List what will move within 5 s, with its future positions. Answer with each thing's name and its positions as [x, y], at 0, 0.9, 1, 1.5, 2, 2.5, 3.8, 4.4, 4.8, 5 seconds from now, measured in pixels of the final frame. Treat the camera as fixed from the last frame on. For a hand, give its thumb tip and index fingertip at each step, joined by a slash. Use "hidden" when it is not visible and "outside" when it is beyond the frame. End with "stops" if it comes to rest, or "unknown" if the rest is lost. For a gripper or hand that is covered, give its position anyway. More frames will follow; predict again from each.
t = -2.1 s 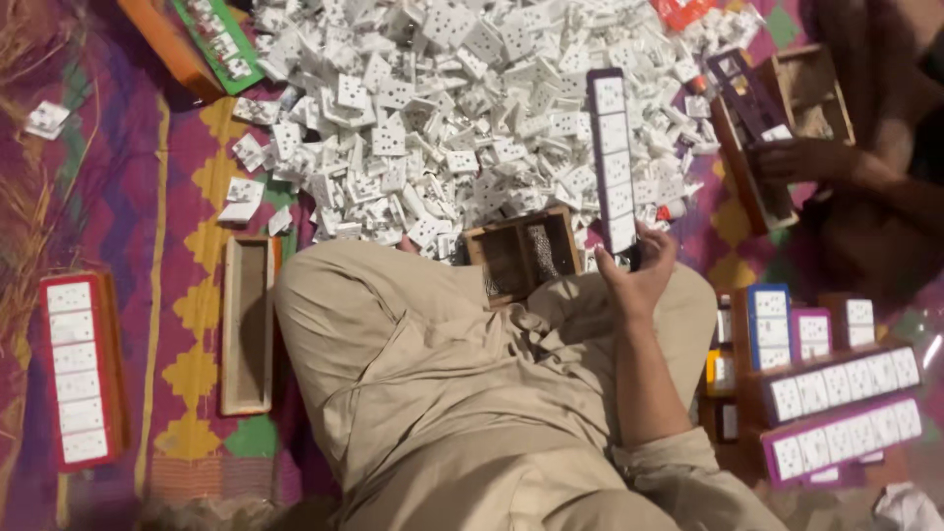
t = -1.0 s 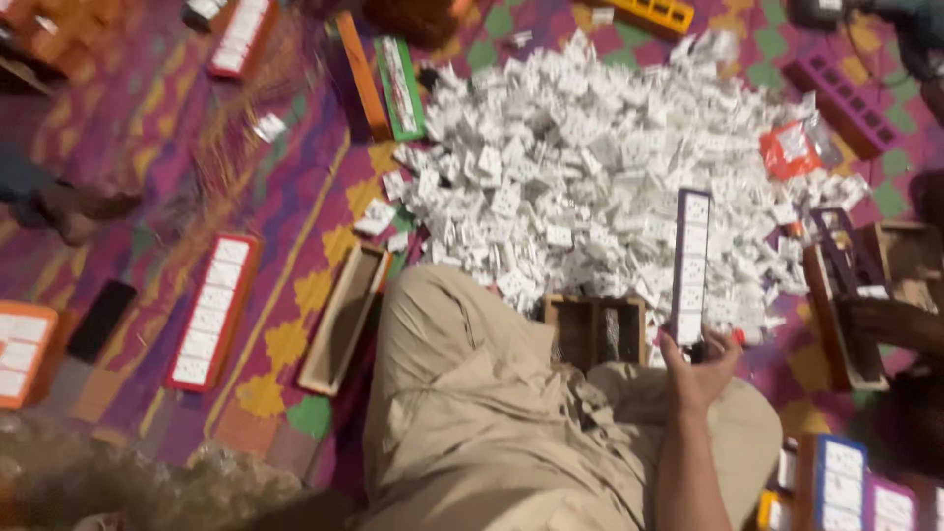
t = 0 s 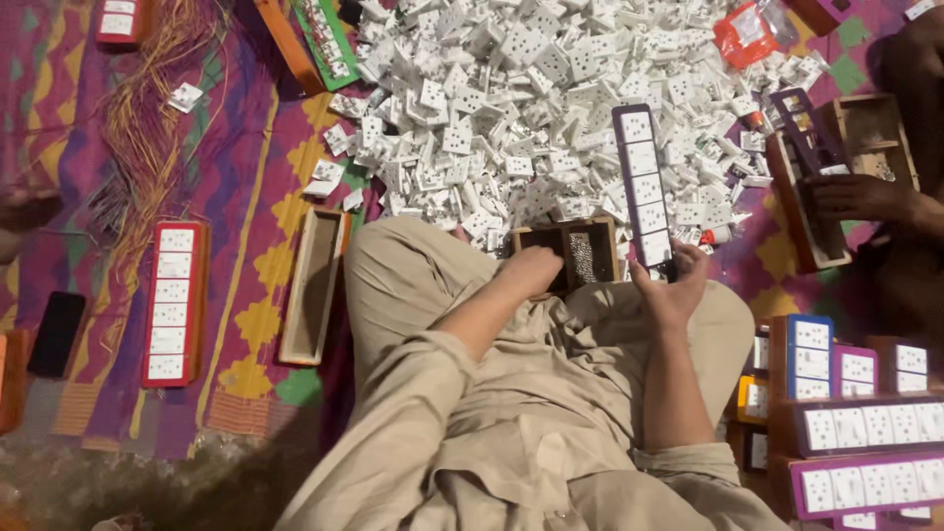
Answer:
purple switchboard panel with white sockets: [645, 192] [654, 189] [653, 189] [657, 192] [660, 191] [667, 188] [667, 190] [600, 194] [512, 183] [504, 187]
left hand: [558, 269]/[560, 266] [547, 286]/[545, 285] [546, 286]/[542, 286] [555, 291]/[547, 284] [533, 65]/[538, 62] [579, 136]/[583, 135] [558, 138]/[559, 141] [566, 226]/[568, 196] [475, 186]/[528, 152] [444, 174]/[505, 141]
right hand: [630, 252]/[680, 231] [635, 247]/[681, 228] [634, 247]/[682, 229] [636, 251]/[684, 232] [638, 250]/[685, 234] [642, 252]/[688, 237] [641, 255]/[686, 242] [599, 279]/[641, 253] [541, 268]/[583, 224] [574, 262]/[604, 230]

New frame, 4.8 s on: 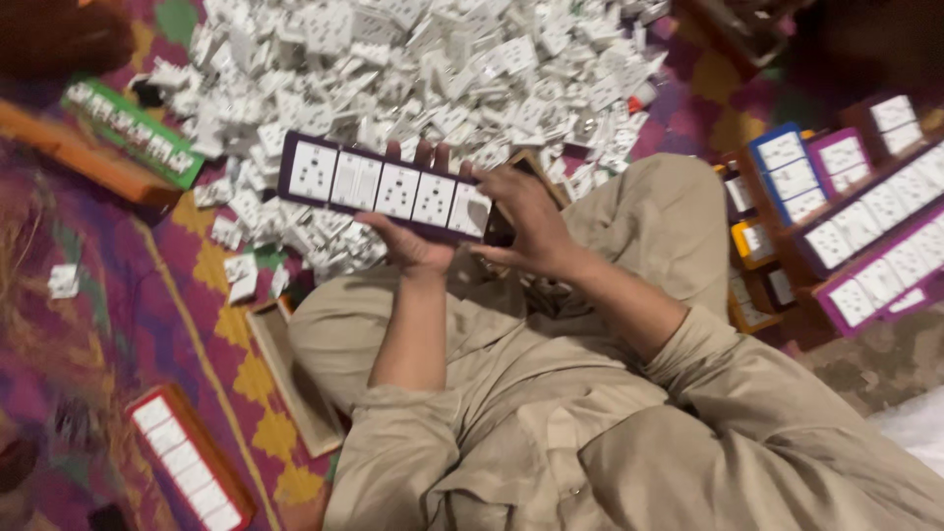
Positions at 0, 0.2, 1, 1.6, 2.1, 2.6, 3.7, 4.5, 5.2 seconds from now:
left hand: [360, 218]/[394, 144] [326, 221]/[365, 147] [311, 207]/[364, 156] [313, 200]/[367, 148] [335, 192]/[396, 145] [340, 193]/[401, 144] [326, 200]/[382, 154] [327, 194]/[385, 151] [330, 203]/[382, 151]
right hand: [477, 249]/[487, 187] [505, 222]/[515, 174] [491, 248]/[469, 235] [492, 247]/[478, 240] [512, 174]/[512, 170] [481, 220]/[479, 212] [507, 240]/[496, 234] [490, 251]/[493, 236] [462, 234]/[459, 227]

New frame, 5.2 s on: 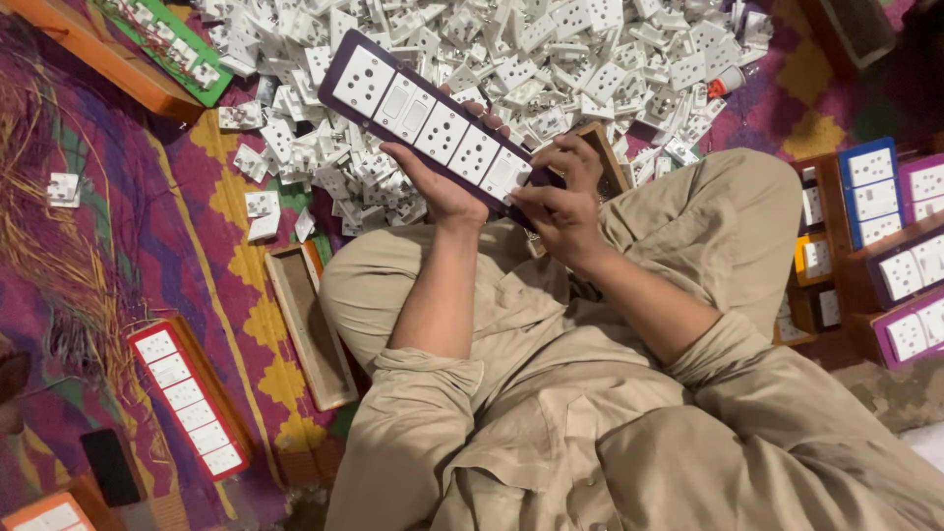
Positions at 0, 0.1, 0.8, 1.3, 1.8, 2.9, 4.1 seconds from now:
purple switchboard panel with white sockets: [443, 131] [441, 131] [436, 135] [437, 134] [469, 138] [444, 90] [508, 118]
left hand: [380, 147]/[445, 95] [380, 147]/[445, 95] [371, 150]/[428, 96] [369, 146]/[429, 89] [400, 132]/[480, 88] [464, 160]/[460, 124] [506, 176]/[511, 141]
right hand: [516, 202]/[517, 194] [510, 203]/[511, 195] [503, 221]/[514, 186] [513, 231]/[512, 192] [562, 212]/[550, 192] [563, 178]/[556, 169] [532, 184]/[531, 175]

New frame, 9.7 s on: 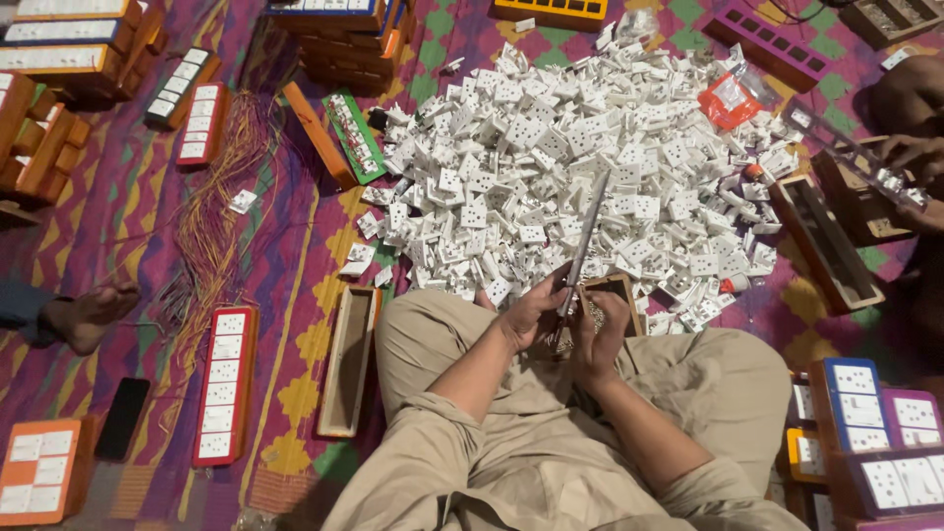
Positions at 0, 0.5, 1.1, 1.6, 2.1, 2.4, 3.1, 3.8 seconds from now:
purple switchboard panel with white sockets: [583, 254] [590, 248] [585, 258] [548, 230] [552, 230] [553, 228] [539, 228] [551, 224]
left hand: [574, 283]/[585, 256] [576, 287]/[587, 257] [574, 286]/[587, 258] [553, 274]/[548, 240] [564, 286]/[550, 241] [565, 287]/[551, 247] [547, 269]/[537, 234] [552, 269]/[545, 231]
right hand: [581, 309]/[588, 289] [585, 306]/[588, 290] [588, 312]/[589, 294] [582, 321]/[588, 307] [566, 323]/[577, 305] [570, 322]/[579, 304] [594, 325]/[593, 326] [587, 318]/[587, 313]

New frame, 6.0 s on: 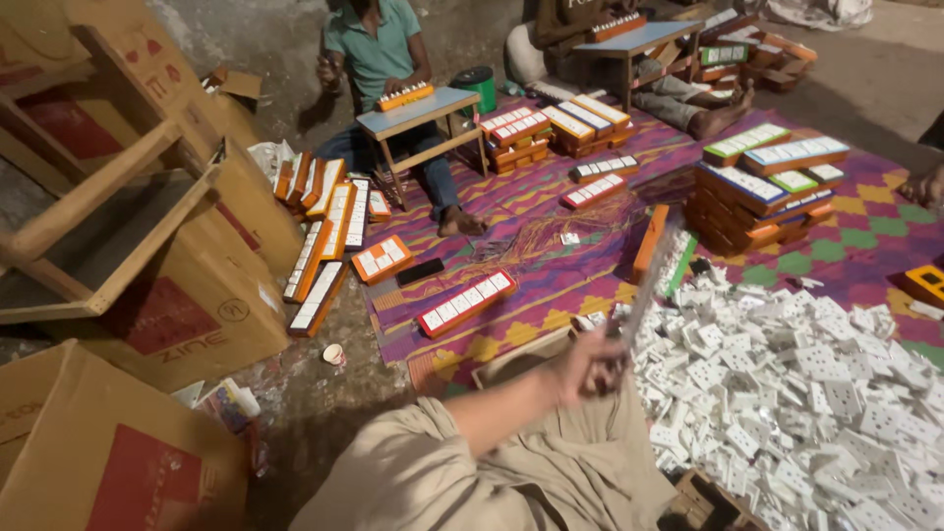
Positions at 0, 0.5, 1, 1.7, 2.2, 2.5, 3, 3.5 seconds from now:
purple switchboard panel with white sockets: [640, 302] hidden hidden [648, 280] [762, 333] [803, 419] [784, 455] [791, 463]
right hand: [714, 501]/[728, 501] [714, 511]/[728, 511] [720, 507]/[734, 510] [742, 516]/[753, 517] outside outside/[785, 526] [732, 483]/[740, 476] [736, 483]/[744, 480]

